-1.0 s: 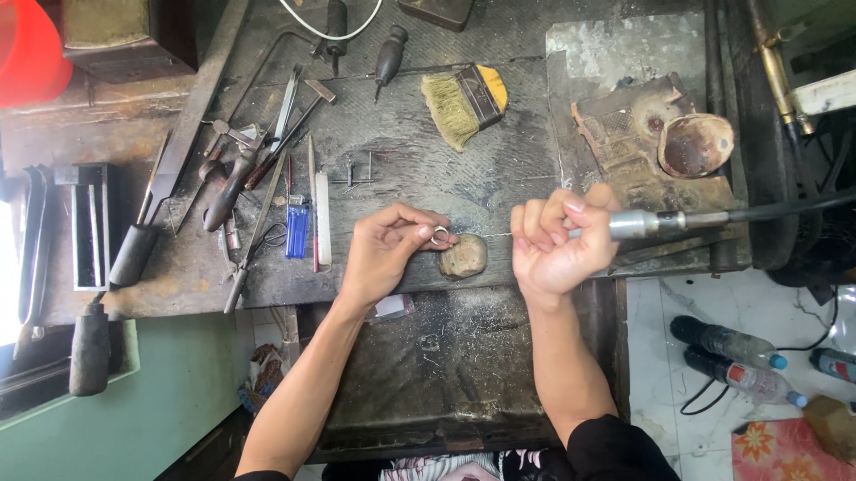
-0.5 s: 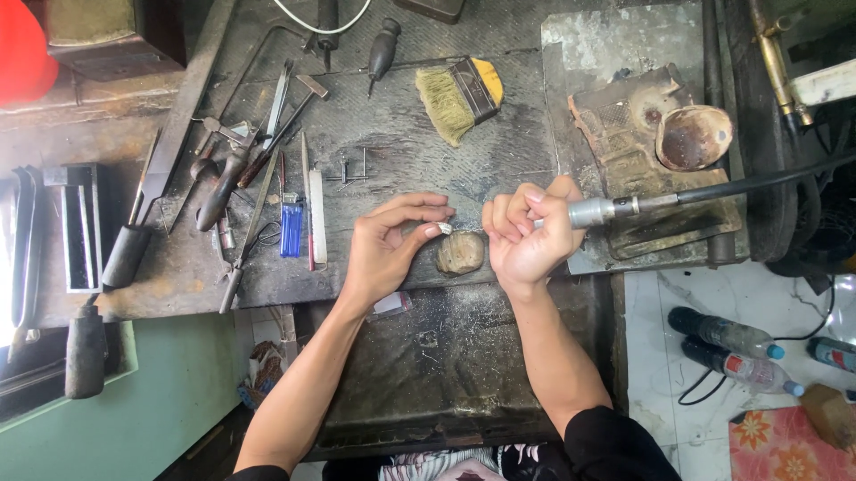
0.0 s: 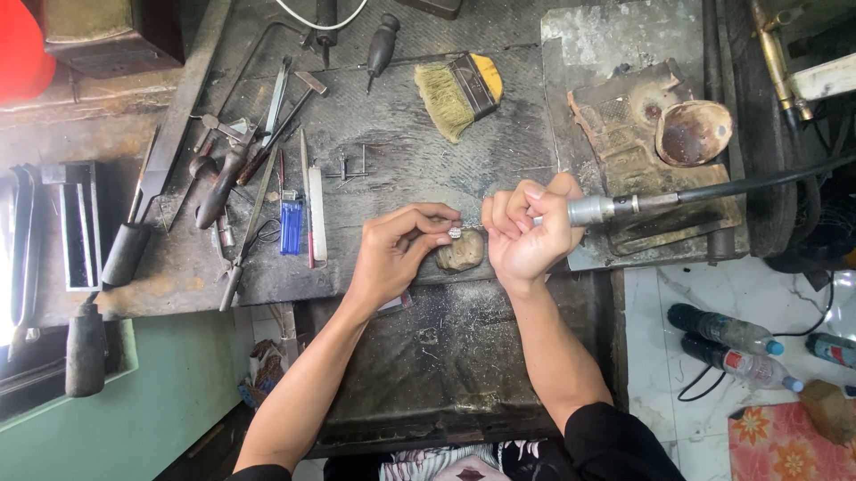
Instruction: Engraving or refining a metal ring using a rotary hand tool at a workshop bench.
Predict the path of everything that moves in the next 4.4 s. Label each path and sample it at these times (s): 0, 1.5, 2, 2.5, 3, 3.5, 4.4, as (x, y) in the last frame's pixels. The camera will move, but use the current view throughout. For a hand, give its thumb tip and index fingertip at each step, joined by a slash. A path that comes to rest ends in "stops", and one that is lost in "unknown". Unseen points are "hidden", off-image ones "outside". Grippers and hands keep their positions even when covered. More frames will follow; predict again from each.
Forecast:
small silver ring: (455, 232) (457, 231) (456, 231) (456, 229) (458, 229) (453, 226) (434, 218)
silver rotary handpiece with black flexible shaft: (574, 212) (553, 235) (547, 238) (544, 235) (552, 228) (571, 227) (576, 225)
left hand: (452, 234)/(445, 235) (449, 237)/(448, 240) (449, 237)/(444, 242) (448, 235)/(446, 238) (447, 234)/(447, 234) (443, 235)/(448, 227) (418, 215)/(432, 202)
right hand: (534, 189)/(549, 215) (506, 210)/(526, 232) (495, 216)/(518, 237) (496, 214)/(518, 234) (502, 208)/(526, 229) (521, 206)/(542, 228) (529, 203)/(547, 227)

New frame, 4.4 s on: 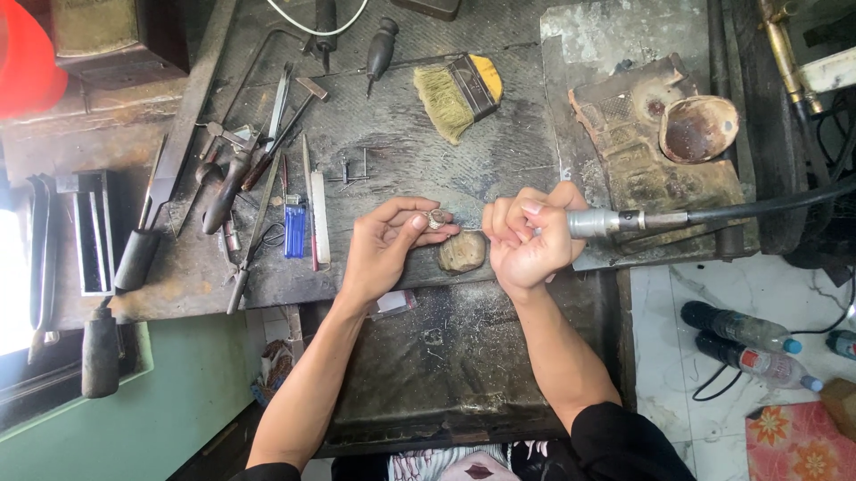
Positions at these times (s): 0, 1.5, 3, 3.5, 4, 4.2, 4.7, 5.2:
small silver ring: (436, 219) (455, 230) (456, 229) (456, 228) (452, 225) (444, 215) (435, 212) (436, 213)
silver rotary handpiece with black flexible shaft: (578, 224) (557, 228) (554, 222) (556, 224) (595, 228) (603, 231) (616, 233) (717, 263)
left hand: (420, 217)/(434, 203) (445, 239)/(451, 231) (447, 237)/(446, 238) (445, 236)/(447, 233) (445, 233)/(454, 212) (435, 224)/(446, 202) (420, 209)/(435, 191) (423, 213)/(428, 209)
right hand: (529, 203)/(549, 226) (510, 207)/(528, 229) (500, 206)/(524, 221) (504, 206)/(526, 220) (545, 214)/(560, 226) (554, 215)/(571, 229) (576, 213)/(581, 246) (675, 230)/(681, 258)

